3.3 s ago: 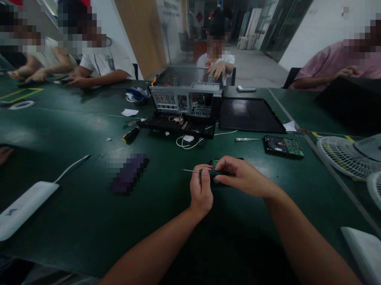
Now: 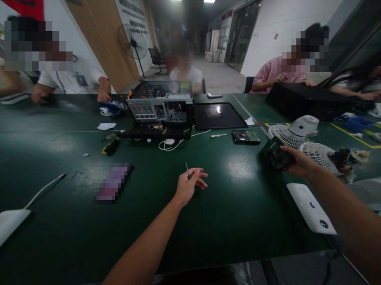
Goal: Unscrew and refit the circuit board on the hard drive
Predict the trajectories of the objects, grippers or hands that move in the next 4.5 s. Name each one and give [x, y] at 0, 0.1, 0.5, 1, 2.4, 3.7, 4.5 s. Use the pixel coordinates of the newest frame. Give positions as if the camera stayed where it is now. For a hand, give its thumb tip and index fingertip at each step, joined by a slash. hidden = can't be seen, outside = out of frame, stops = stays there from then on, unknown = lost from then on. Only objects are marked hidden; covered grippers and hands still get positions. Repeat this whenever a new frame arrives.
black hard drive: [278, 154] [277, 154] [273, 154] [233, 170] [196, 167] stops
green circuit board: [272, 146] [271, 145] [249, 153] [249, 153] [244, 153] [266, 145] [245, 152]
green-handled screwdriver: [189, 173] [188, 174] [189, 172] [189, 173] [180, 171] stops
left hand: [199, 169]/[203, 169] [200, 169]/[204, 169] [200, 169]/[201, 164] [199, 170]/[201, 165] [190, 181]/[182, 157] stops
right hand: [280, 149]/[274, 149] [280, 149]/[274, 150] [275, 146]/[270, 149] [240, 165]/[237, 163] [246, 147]/[247, 147] [271, 145]/[270, 143] [251, 152]/[252, 152]

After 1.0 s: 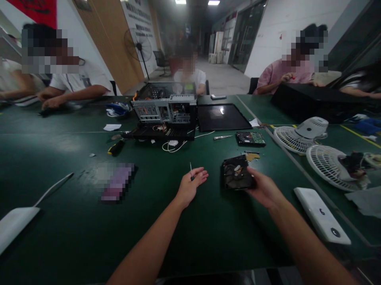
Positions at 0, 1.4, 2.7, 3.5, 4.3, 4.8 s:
black hard drive: [238, 173] [199, 170] [199, 170] [199, 170] [195, 168] [196, 168]
green circuit board: [252, 156] [248, 156] [271, 147] [249, 154] [230, 153] [226, 156]
green-handled screwdriver: [192, 175] [183, 173] [183, 173] [183, 173] [178, 169] [243, 209]
left hand: [202, 172]/[204, 167] [193, 184]/[185, 159] [192, 183]/[186, 159] [193, 182]/[185, 160] [183, 174]/[180, 162] [261, 209]/[264, 219]
right hand: [245, 167]/[241, 165] [251, 150]/[252, 149] [276, 147]/[275, 146] [256, 155]/[256, 155] [228, 155]/[231, 150] [223, 160]/[226, 156]

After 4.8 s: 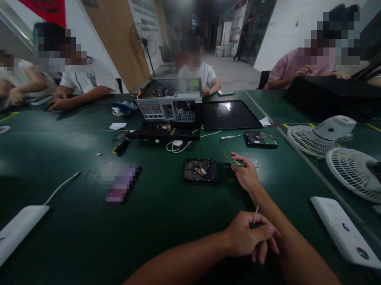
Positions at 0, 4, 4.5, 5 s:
green circuit board: [235, 161] [210, 170] stops
green-handled screwdriver: [254, 222] [274, 257] [272, 255] [266, 250]
left hand: [274, 225]/[277, 235] outside outside outside
right hand: [230, 164]/[234, 160] [210, 173]/[215, 156] [210, 172]/[213, 157] [217, 166]/[218, 158]

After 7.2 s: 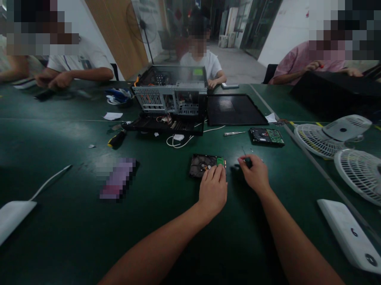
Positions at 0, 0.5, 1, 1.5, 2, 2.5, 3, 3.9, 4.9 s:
green-handled screwdriver: [247, 161] [231, 158] [235, 158] [241, 153] [244, 151] [240, 155] [239, 154] [239, 153] [237, 152]
right hand: [242, 158]/[242, 159] [224, 158]/[224, 158] [229, 157]/[229, 154] [238, 154]/[240, 150] [240, 155]/[252, 144] [236, 158]/[249, 146] [235, 157]/[248, 145] [234, 158]/[248, 144] [230, 157]/[246, 144]

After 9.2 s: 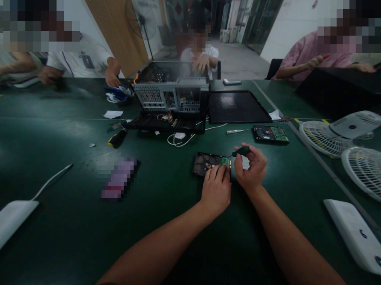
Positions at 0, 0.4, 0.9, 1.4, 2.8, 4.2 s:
green-handled screwdriver: [240, 151] [241, 151] [241, 152] [240, 153] [239, 152] [259, 157]
right hand: [236, 158]/[250, 147] [236, 157]/[250, 147] [236, 156]/[251, 147] [234, 156]/[245, 145] [234, 156]/[248, 146] [251, 154]/[265, 145]

